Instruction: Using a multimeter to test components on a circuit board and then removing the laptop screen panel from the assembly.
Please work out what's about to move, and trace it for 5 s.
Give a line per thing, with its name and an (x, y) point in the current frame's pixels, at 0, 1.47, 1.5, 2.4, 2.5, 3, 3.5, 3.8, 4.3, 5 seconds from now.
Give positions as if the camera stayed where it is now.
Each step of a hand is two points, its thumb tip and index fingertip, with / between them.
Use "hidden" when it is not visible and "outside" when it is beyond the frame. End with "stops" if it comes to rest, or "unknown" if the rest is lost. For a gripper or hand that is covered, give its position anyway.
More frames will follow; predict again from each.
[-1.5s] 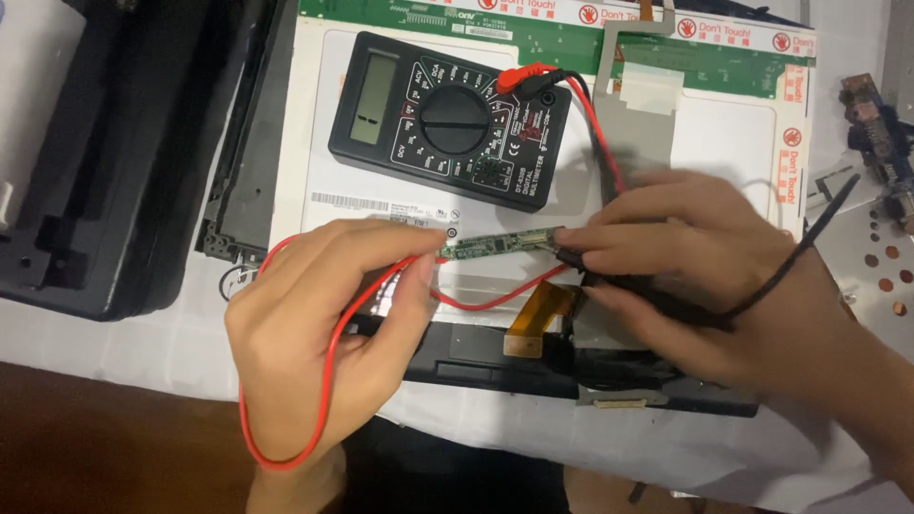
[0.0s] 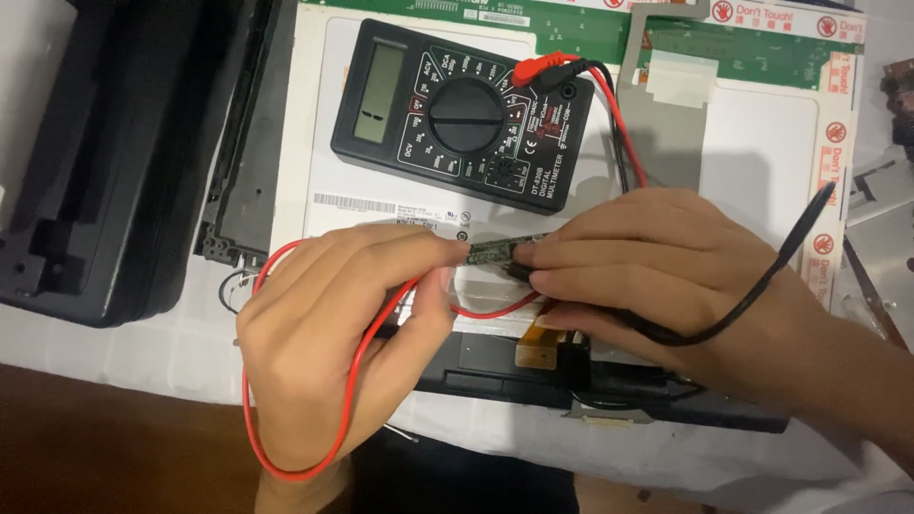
black test probe with lead: (593, 303) (595, 302) (594, 302) (593, 303) (593, 303) (592, 303) (594, 303) (595, 303) (617, 301) (613, 304)
right hand: (548, 320)/(531, 272) (548, 318)/(534, 271) (548, 318)/(534, 271) (548, 321)/(531, 274) (547, 319)/(532, 272) (545, 321)/(532, 274) (546, 321)/(533, 271) (547, 321)/(532, 274) (566, 309)/(558, 273) (570, 298)/(561, 279)

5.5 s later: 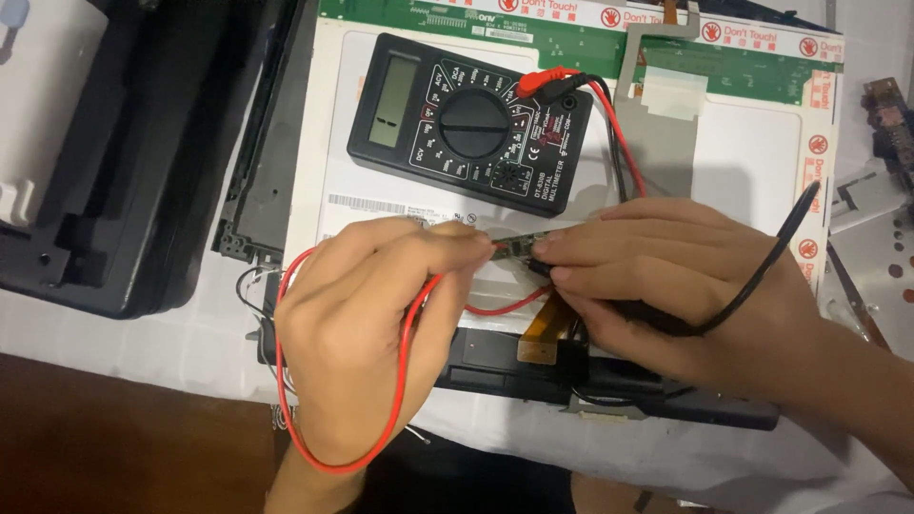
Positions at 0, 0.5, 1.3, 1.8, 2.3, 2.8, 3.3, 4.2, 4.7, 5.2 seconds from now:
left hand: (446, 243)/(478, 252) (446, 242)/(475, 249) (453, 242)/(472, 250) (450, 243)/(471, 247) (452, 243)/(472, 250) (456, 242)/(473, 248) (454, 243)/(475, 247) (463, 241)/(470, 248) stops

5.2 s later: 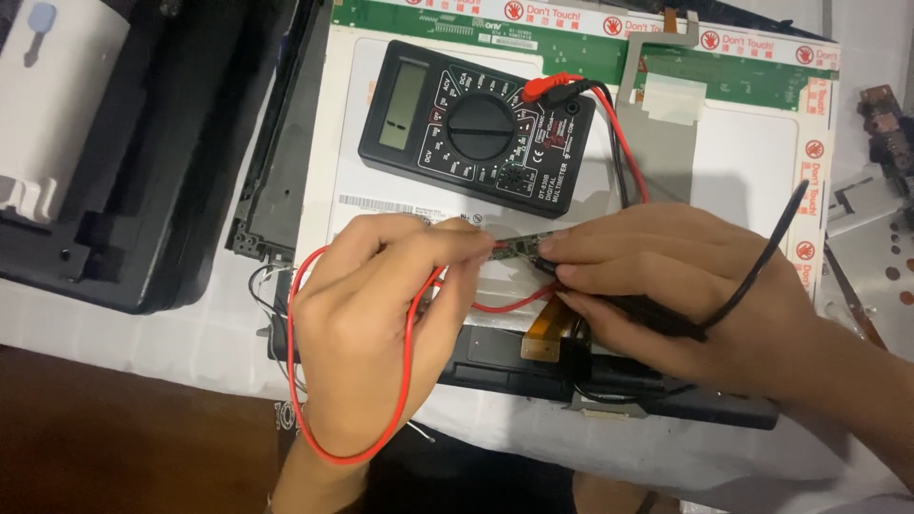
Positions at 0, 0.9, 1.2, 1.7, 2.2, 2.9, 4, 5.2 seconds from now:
black digital multimeter: (476, 128) (476, 128) (491, 153) (495, 149) (491, 147) (495, 143) (498, 125) outside
red test probe with lead: (451, 264) (266, 81) (402, 157) (486, 198) (409, 167) (415, 92) (413, 155) (325, 142)
black test probe with lead: (621, 303) (775, 132) (645, 104) (611, 45) (619, 46) (605, 55) (615, 44) (702, 150)
left hand: (471, 243)/(479, 236) (298, 91)/(349, 74) (387, 127)/(453, 123) (485, 134)/(462, 160) (438, 111)/(492, 150) (479, 160)/(508, 132) (504, 151)/(472, 143) outside/(582, 81)
right hand: (571, 301)/(563, 282) (855, 83)/(722, 109) (536, 209)/(544, 75) (509, 222)/(524, 74) (517, 230)/(531, 86) (516, 233)/(525, 97) (510, 225)/(525, 82) (632, 191)/(567, 209)

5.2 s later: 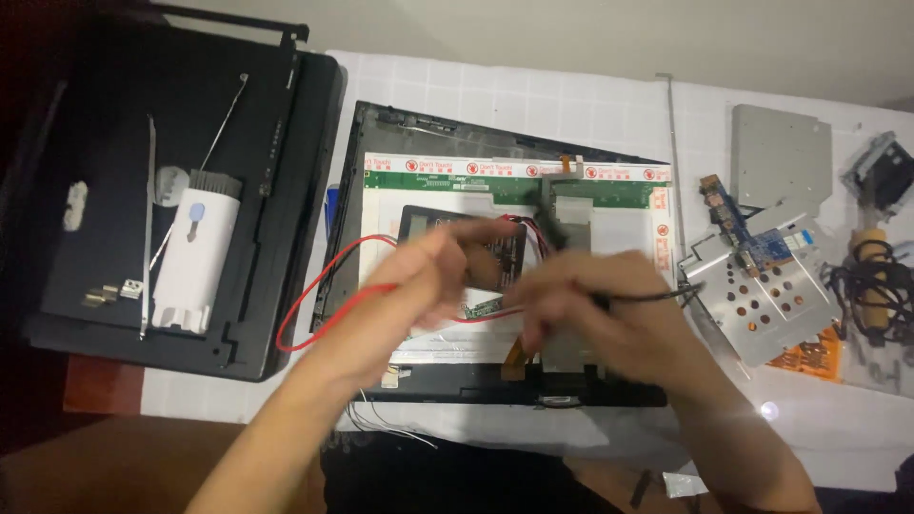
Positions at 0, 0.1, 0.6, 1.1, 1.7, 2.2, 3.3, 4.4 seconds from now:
black digital multimeter: (461, 248) (461, 248) (461, 248) (461, 248) (461, 248) (461, 248) (569, 209) (634, 159)
red test probe with lead: (393, 288) (439, 299) (279, 287) (210, 305) (407, 250) (533, 270) (435, 166) (513, 135)
black test probe with lead: (564, 271) (513, 299) (379, 286) (109, 466) (373, 271) (486, 272) (463, 184) (527, 166)
left hand: (455, 241)/(509, 234) (528, 278)/(583, 274) (259, 126)/(373, 280) outside (476, 326)/(249, 130) (557, 282)/(578, 299) (418, 101)/(453, 117) (519, 145)/(453, 79)
right hand: (536, 292)/(508, 301) (519, 356)/(496, 387) (539, 507)/(530, 240) (458, 291)/(449, 289) (461, 252)/(445, 250) (513, 208)/(480, 156) (558, 256)/(600, 181) (605, 229)/(643, 149)

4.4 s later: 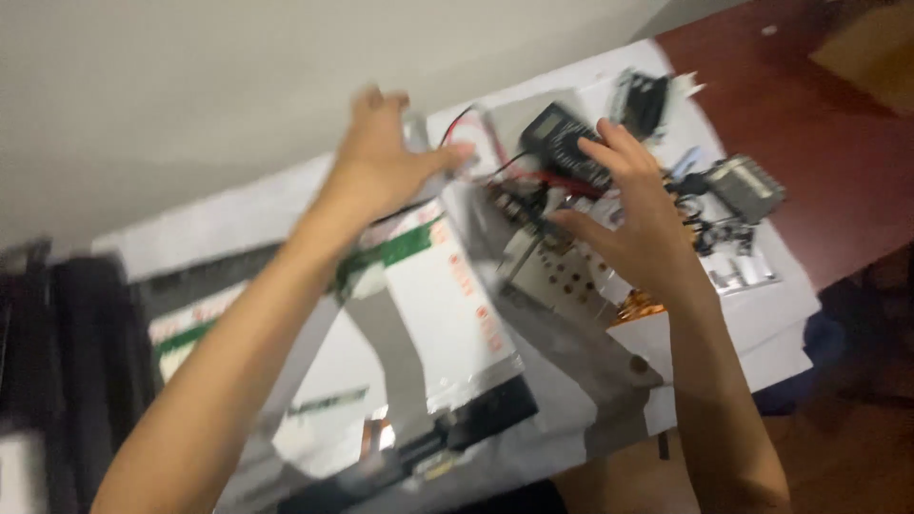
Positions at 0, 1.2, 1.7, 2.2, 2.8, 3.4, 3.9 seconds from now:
black digital multimeter: (571, 148) (754, 166) stops
red test probe with lead: (464, 143) (651, 136) stops
black test probe with lead: (478, 168) (649, 161) stops
narrow green circuit board: (323, 404) (278, 246) (250, 249) (248, 249) (232, 269) stops
white-backed laptop screen panel: (343, 364) (343, 364) (510, 273) (515, 262) (462, 221) (113, 241) (120, 255)
left hand: (469, 151)/(402, 99) (260, 269)/(267, 266) (251, 287)/(241, 253) (297, 267)/(269, 246) (325, 283)/(330, 244) (42, 373)/(96, 344) (78, 387)/(69, 361)
right hand: (559, 217)/(582, 139) (644, 260)/(669, 234) (662, 242)/(651, 244) (669, 239)/(663, 219) (668, 183)/(643, 161) (620, 199)/(596, 192) (638, 208)/(628, 197)

